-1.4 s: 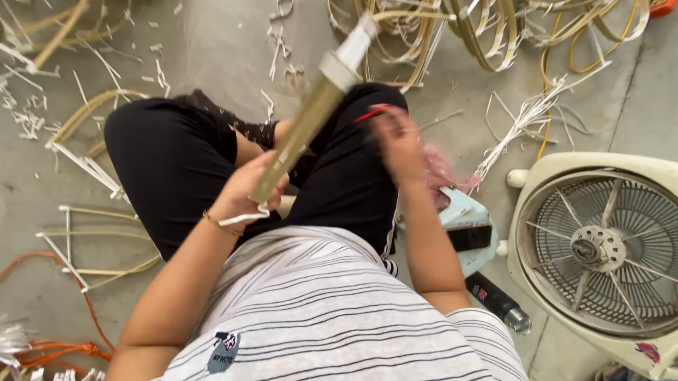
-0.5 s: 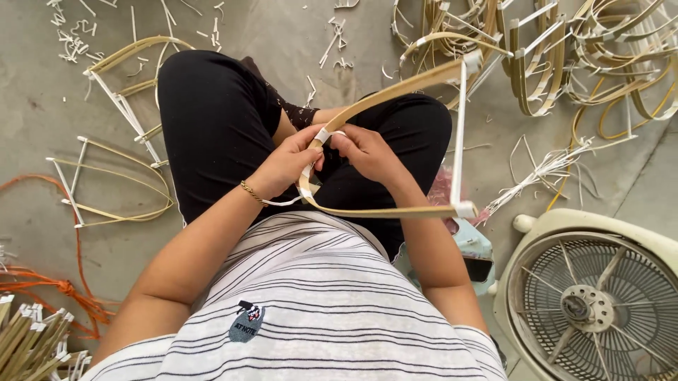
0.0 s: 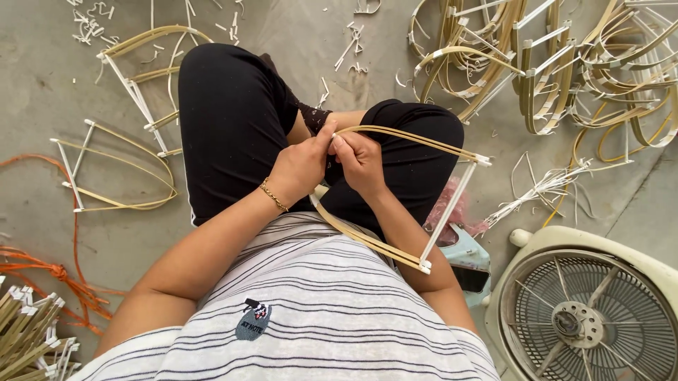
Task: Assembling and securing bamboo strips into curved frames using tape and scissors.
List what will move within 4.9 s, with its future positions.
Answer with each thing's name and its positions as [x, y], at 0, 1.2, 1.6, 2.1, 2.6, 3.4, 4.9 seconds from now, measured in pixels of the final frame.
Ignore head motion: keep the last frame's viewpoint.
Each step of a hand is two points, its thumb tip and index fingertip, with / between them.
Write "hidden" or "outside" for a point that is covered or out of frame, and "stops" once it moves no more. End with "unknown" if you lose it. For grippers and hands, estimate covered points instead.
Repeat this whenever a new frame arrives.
U-shaped bamboo frame with white crossbars: [397, 190] [388, 222] [396, 156] [355, 171] [314, 158] [357, 179] [420, 128]
left hand: [324, 150]/[333, 119] [338, 164]/[354, 148] [314, 95]/[338, 100] [327, 148]/[334, 150] [320, 126]/[333, 124] [336, 114]/[340, 118] [324, 96]/[319, 60]
right hand: [338, 139]/[335, 151] [335, 178]/[335, 183] [365, 123]/[373, 91] [375, 92]/[376, 88] [338, 132]/[335, 117] [347, 109]/[340, 114] [461, 192]/[455, 185]

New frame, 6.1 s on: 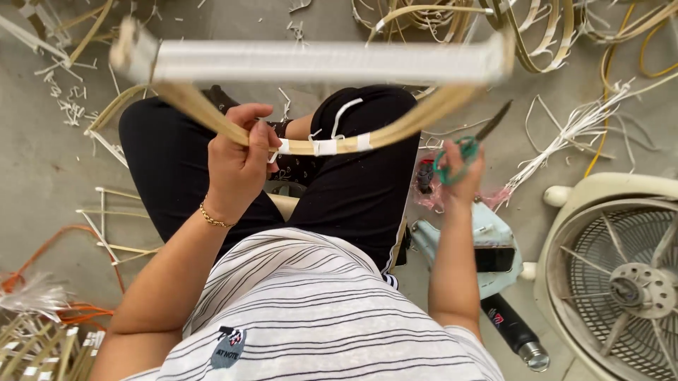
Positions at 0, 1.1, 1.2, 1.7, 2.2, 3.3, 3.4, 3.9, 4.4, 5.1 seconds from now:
U-shaped bamboo frame with white crossbars: [312, 95] [320, 83] [318, 83] [336, 98] [341, 133] [340, 123] [358, 137] [363, 178] [376, 196] [279, 159]
green-handled scissors: [466, 150] [355, 194] [355, 193] [354, 194] [353, 195] [335, 208] [332, 210] [317, 182] [315, 187] [334, 194]
left hand: [263, 123]/[268, 112] [248, 146]/[249, 143] [247, 146]/[249, 143] [259, 156]/[253, 147] [262, 166]/[252, 154] [264, 168]/[258, 160] [269, 168]/[263, 164] [281, 175]/[268, 174] [289, 181]/[276, 177] [274, 165]/[258, 161]
right hand: [450, 144]/[455, 148] [371, 186]/[338, 207] [371, 185]/[339, 204] [368, 185]/[336, 204] [369, 185]/[334, 206] [347, 195]/[321, 218] [346, 188]/[312, 220] [341, 170]/[309, 201] [337, 170]/[296, 203] [353, 175]/[324, 210]

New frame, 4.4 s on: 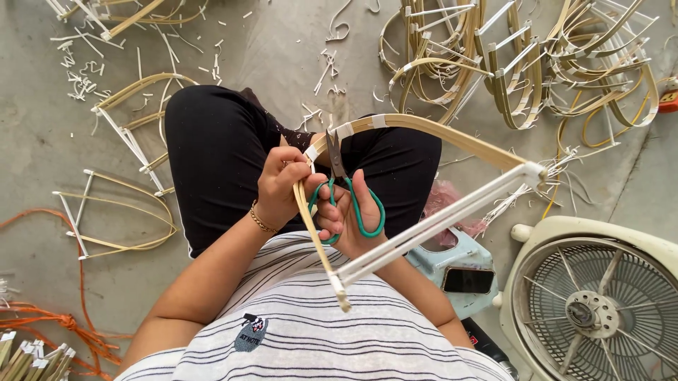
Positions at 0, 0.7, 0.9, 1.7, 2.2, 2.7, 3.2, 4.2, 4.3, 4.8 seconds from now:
U-shaped bamboo frame with white crossbars: [403, 196] [317, 153] [257, 73] [275, 75] [321, 92] [353, 126] [357, 142] [320, 62] stops
green-handled scissors: [342, 185] [355, 195] [340, 207] [354, 204] hidden hidden hidden hidden hidden hidden
left hand: [322, 176]/[309, 171] [311, 159]/[295, 154] [266, 129]/[278, 143] [272, 127]/[283, 143] [293, 137]/[308, 137] [300, 152]/[311, 141] [291, 157]/[295, 134] [239, 136]/[218, 111] stops
right hand: [362, 172]/[325, 196] [373, 180]/[345, 209] [358, 193]/[327, 226] [372, 195]/[351, 219] [426, 196]/[429, 194] [406, 165]/[404, 134] [400, 156]/[397, 136] [417, 66]/[412, 69] [435, 71]/[431, 73] [442, 79]/[461, 74]

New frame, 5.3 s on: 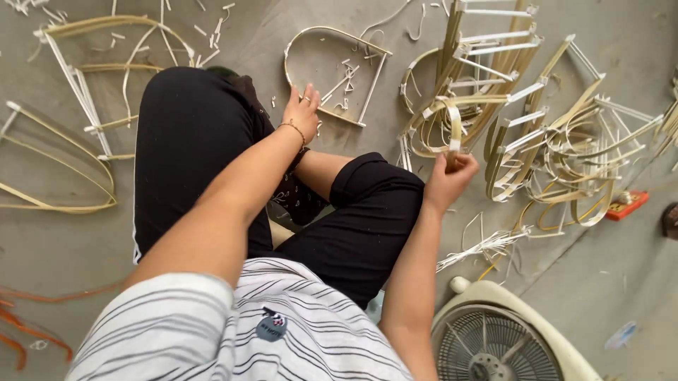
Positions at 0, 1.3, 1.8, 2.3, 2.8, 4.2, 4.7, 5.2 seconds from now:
U-shaped bamboo frame with white crossbars: [337, 74] outside hidden hidden hidden hidden hidden hidden
U-shaped bamboo frame with white crossbars: [440, 127] [351, 140] [366, 120] [266, 130] [379, 190] [337, 207] [282, 154] [276, 184]
left hand: [312, 125]/[311, 114] [287, 89]/[292, 97] [289, 110]/[304, 96] [282, 113]/[288, 113] [315, 142]/[311, 144] [290, 178]/[297, 183] [296, 189]/[303, 203] [301, 157]/[311, 161]
right hand: [442, 153]/[457, 156] [319, 212]/[317, 206] [356, 211]/[401, 177] [307, 219]/[325, 198] [282, 196]/[280, 183] [304, 175]/[302, 183] [324, 191]/[334, 213] [340, 180]/[338, 172]

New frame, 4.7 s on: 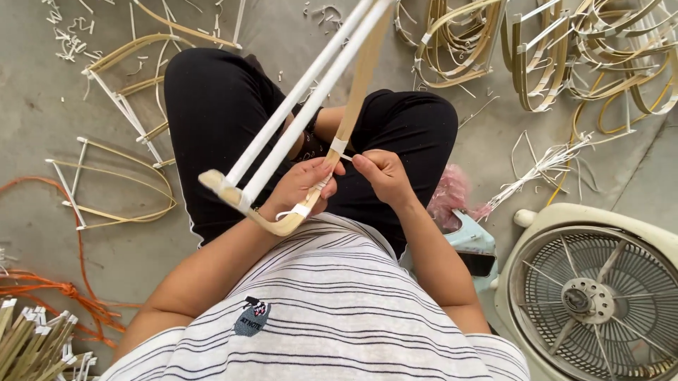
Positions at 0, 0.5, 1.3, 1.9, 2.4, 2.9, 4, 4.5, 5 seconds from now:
U-shaped bamboo frame with white crossbars: [307, 132] [310, 161] [417, 149] [389, 175] [439, 159] [421, 173] [341, 136] [346, 99] [311, 37]
left hand: [330, 161]/[341, 173] [325, 129]/[336, 131] [322, 121]/[325, 119] [327, 121]/[326, 121] [340, 102]/[326, 98] [321, 105]/[312, 106] [282, 103]/[281, 89] [315, 113]/[315, 108] [301, 95]/[303, 99]
right hand: [358, 157]/[375, 176] [369, 139]/[366, 133] [312, 153]/[320, 160] [337, 121]/[332, 137] [320, 173]/[341, 163] [328, 146]/[340, 166] [377, 176]/[377, 179] [447, 179]/[447, 165] [383, 185]/[392, 180]

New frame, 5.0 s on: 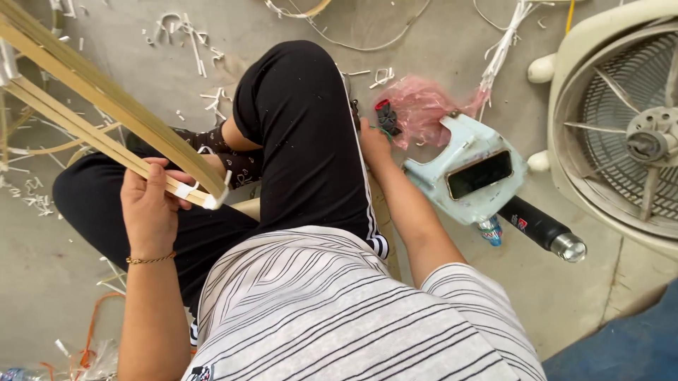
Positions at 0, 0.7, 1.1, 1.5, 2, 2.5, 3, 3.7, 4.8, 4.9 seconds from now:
U-shaped bamboo frame with white crossbars: [106, 116] [137, 154] [95, 236] [83, 242] [140, 292] [158, 296] [194, 272] [191, 268] [260, 101] [266, 101]
green-handled scissors: hidden [391, 82] [256, 198] [231, 204] [253, 222] [258, 212] [256, 224] [276, 212] [360, 116] [360, 116]
left hand: [152, 166]/[162, 165] [148, 180]/[164, 179] [81, 183]/[113, 172] [81, 196]/[123, 185] [28, 224]/[63, 202] [27, 228]/[63, 205] [41, 224]/[64, 205] [69, 185]/[83, 182] [240, 157]/[245, 135] [247, 161]/[255, 140]
right hand: [357, 134]/[363, 123] [374, 100]/[386, 77] [257, 216]/[224, 185] [237, 221]/[200, 197] [250, 238]/[219, 212] [250, 236]/[233, 210] [262, 238]/[231, 226] [266, 223]/[251, 206] [269, 224]/[258, 209] [295, 191]/[285, 164]

